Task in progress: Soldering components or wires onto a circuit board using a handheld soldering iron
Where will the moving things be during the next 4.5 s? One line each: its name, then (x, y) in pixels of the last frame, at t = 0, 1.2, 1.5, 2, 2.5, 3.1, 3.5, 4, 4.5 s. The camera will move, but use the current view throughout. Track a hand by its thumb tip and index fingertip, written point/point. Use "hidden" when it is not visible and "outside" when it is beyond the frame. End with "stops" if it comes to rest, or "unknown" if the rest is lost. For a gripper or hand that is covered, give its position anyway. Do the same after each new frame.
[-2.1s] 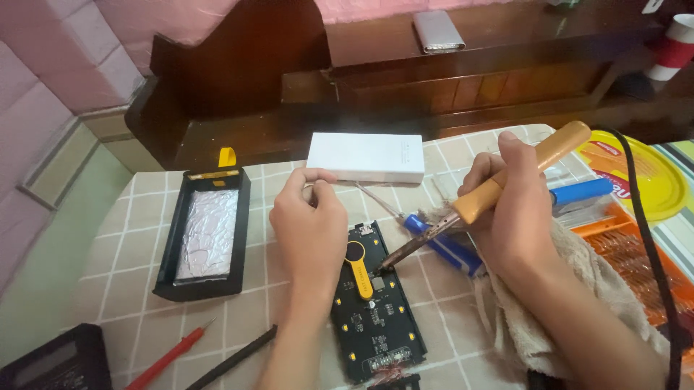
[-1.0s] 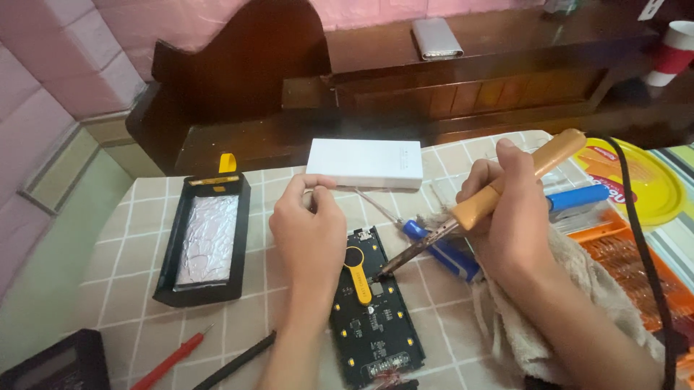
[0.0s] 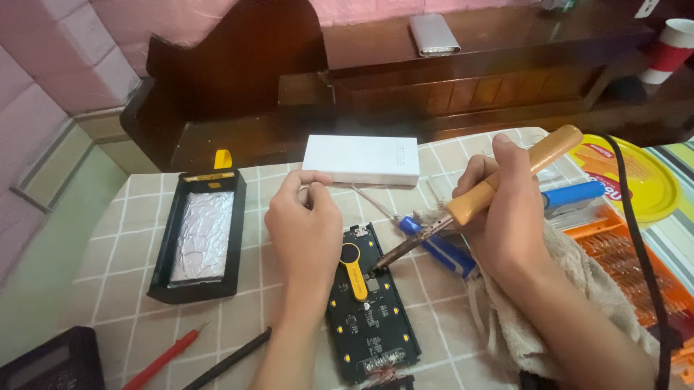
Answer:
right hand: (499, 141)/(472, 197) (484, 146)/(469, 200) stops

